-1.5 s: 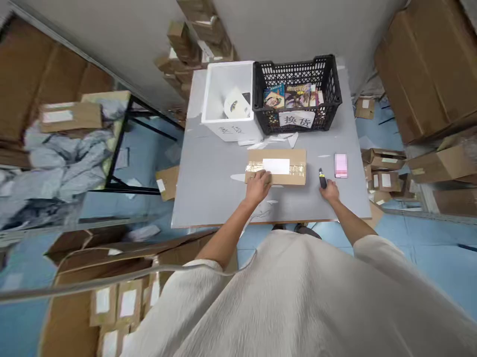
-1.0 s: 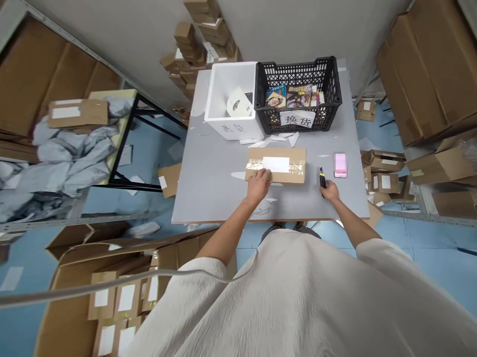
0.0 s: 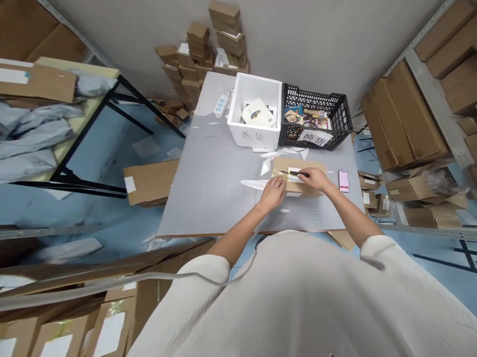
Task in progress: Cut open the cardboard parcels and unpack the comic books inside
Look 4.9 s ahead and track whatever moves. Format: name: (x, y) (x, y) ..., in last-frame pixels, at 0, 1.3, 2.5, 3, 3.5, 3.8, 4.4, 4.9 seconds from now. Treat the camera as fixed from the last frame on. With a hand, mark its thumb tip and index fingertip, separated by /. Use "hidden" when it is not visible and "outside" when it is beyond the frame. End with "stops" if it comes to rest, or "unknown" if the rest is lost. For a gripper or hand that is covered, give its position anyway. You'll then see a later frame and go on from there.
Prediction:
yellow and black utility knife: (300, 174) (296, 171) (334, 177) (343, 181) (338, 177) (333, 176) (334, 177) (334, 192)
left hand: (280, 193)/(286, 181) (281, 192)/(287, 180) (285, 186)/(285, 175) (301, 190)/(305, 178) stops
right hand: (299, 175)/(296, 175) (297, 173)/(298, 173) (336, 179)/(335, 180) (345, 182)/(342, 183) (339, 181)/(336, 181) (335, 179)/(333, 180) (335, 180)/(338, 181) (332, 192)/(334, 196)

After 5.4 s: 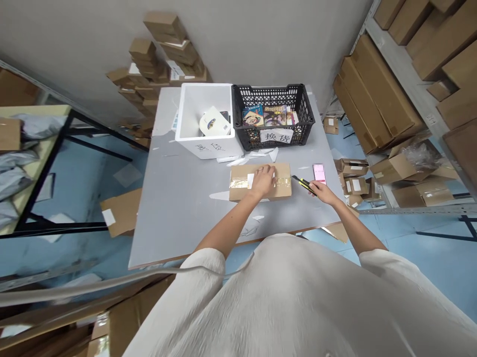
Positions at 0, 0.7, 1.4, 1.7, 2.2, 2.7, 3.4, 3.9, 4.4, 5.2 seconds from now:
taped cardboard parcel with white label: (260, 181) (261, 182) (261, 181) (261, 182) (262, 180) (267, 181) (283, 181) (279, 181) (271, 180) (266, 182)
yellow and black utility knife: (306, 185) (300, 184) (310, 177) (303, 175) (270, 166) (281, 169) (296, 170) (292, 160) (301, 170) (308, 174)
left hand: (274, 178)/(275, 169) (276, 179)/(277, 162) (277, 177)/(276, 166) (275, 180)/(276, 169) (258, 197)/(258, 187) (257, 195)/(256, 188) (277, 184)/(273, 173) (298, 200)/(292, 176) (282, 199)/(289, 182) (285, 196)/(286, 180)
right hand: (307, 183)/(307, 188) (302, 188)/(298, 181) (311, 182)/(309, 175) (303, 179)/(304, 174) (272, 172)/(271, 167) (283, 175)/(284, 170) (296, 176)/(297, 172) (292, 165)/(295, 164) (300, 175)/(302, 173) (305, 178)/(308, 178)

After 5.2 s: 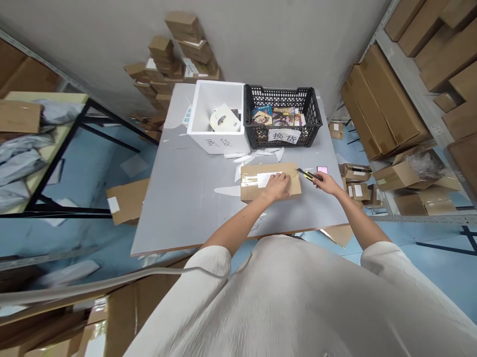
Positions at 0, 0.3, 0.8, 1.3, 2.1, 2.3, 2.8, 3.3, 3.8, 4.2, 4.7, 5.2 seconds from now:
taped cardboard parcel with white label: (271, 180) (270, 181) (270, 181) (270, 182) (270, 181) (270, 181) (270, 182) (270, 181) (272, 180) (272, 182) (279, 186) (278, 173)
yellow and black utility knife: (312, 176) (313, 176) (312, 184) (313, 180) (309, 181) (308, 181) (312, 180) (312, 175) (297, 178) (297, 177) (310, 167) (301, 177)
left hand: (288, 195)/(290, 179) (286, 195)/(289, 180) (286, 195)/(289, 180) (280, 179)/(284, 168) (283, 178)/(283, 167) (283, 178)/(283, 168) (283, 177)/(283, 167) (276, 182)/(278, 170) (255, 202)/(251, 180) (259, 200)/(252, 178) (259, 183)/(254, 167) (262, 194)/(259, 178)
right hand: (309, 179)/(312, 179) (314, 178)/(312, 178) (311, 184)/(311, 186) (315, 179)/(315, 184) (311, 186)/(308, 178) (309, 185)/(307, 178) (314, 182)/(312, 176) (309, 179)/(310, 174) (295, 183)/(296, 177) (294, 182)/(297, 177) (306, 171)/(308, 167) (298, 181)/(302, 177)

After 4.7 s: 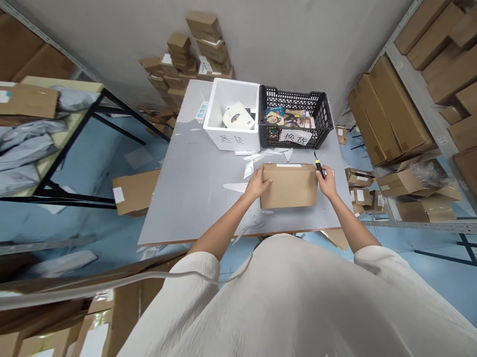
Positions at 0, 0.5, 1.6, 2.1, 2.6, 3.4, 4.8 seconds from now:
taped cardboard parcel with white label: (288, 184) (288, 172) (293, 190) (291, 167) stops
yellow and black utility knife: (320, 168) (310, 177) (322, 170) (317, 166) (295, 169) (283, 166) (298, 167)
left hand: (270, 180)/(265, 165) (272, 191)/(269, 176) (272, 184)/(272, 183) (273, 186)/(279, 180) (276, 185)/(280, 176) (276, 187)/(280, 175) (278, 183)/(279, 173)
right hand: (316, 171)/(317, 168) (308, 181)/(310, 178) (319, 173)/(322, 176) (315, 171)/(315, 168) (296, 170)/(295, 171) (284, 167)/(285, 169) (299, 167)/(300, 168)

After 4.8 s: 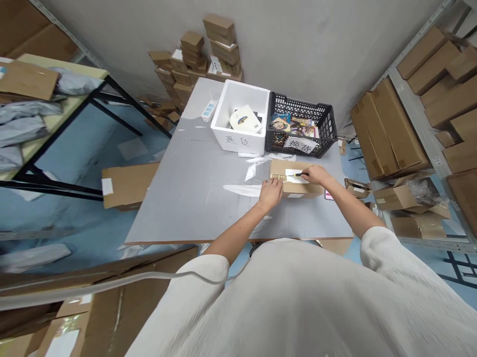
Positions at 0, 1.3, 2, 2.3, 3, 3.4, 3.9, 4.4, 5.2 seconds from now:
yellow and black utility knife: (301, 175) (319, 176) (328, 177) (337, 179) (335, 183) (330, 180) (325, 179) (330, 184) (331, 193)
left hand: (281, 189)/(282, 179) (280, 188)/(279, 178) (279, 188)/(278, 178) (279, 187)/(278, 179) (302, 194)/(302, 178) stops
right hand: (303, 175)/(303, 176) (320, 178)/(318, 177) (330, 179)/(327, 180) (339, 181)/(338, 181) (338, 184)/(338, 189) (332, 183)/(331, 185) (328, 181)/(325, 182) (329, 187)/(329, 188) (327, 192)/(329, 195)

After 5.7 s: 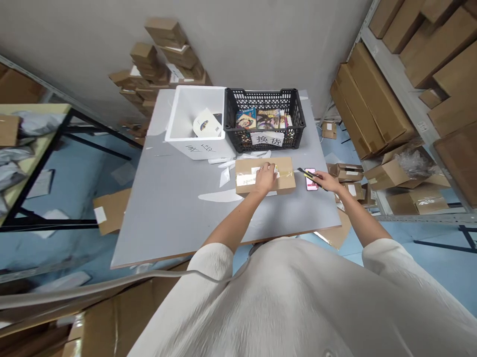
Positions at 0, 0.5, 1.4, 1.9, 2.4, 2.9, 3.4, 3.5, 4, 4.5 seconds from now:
taped cardboard parcel with white label: (265, 176) (265, 175) (264, 175) (266, 175) (269, 180) (272, 182) (269, 182) (268, 182) (260, 179) (255, 181)
yellow and black utility knife: (309, 175) (304, 175) (308, 169) (282, 161) (281, 165) (286, 177) (281, 167) (278, 163) (283, 162) (285, 179)
left hand: (275, 175)/(275, 167) (276, 176)/(276, 160) (275, 171)/(272, 160) (264, 193)/(261, 177) (250, 192)/(252, 188) (260, 185)/(261, 177) (279, 189)/(272, 177) (284, 190)/(273, 175) (273, 199)/(275, 174) (257, 200)/(267, 180)
right hand: (309, 177)/(312, 180) (305, 180)/(303, 174) (310, 173)/(309, 166) (284, 166)/(282, 160) (283, 170)/(283, 166) (287, 184)/(287, 179) (281, 173)/(282, 169) (278, 169)/(280, 165) (284, 167)/(285, 164) (285, 184)/(287, 183)

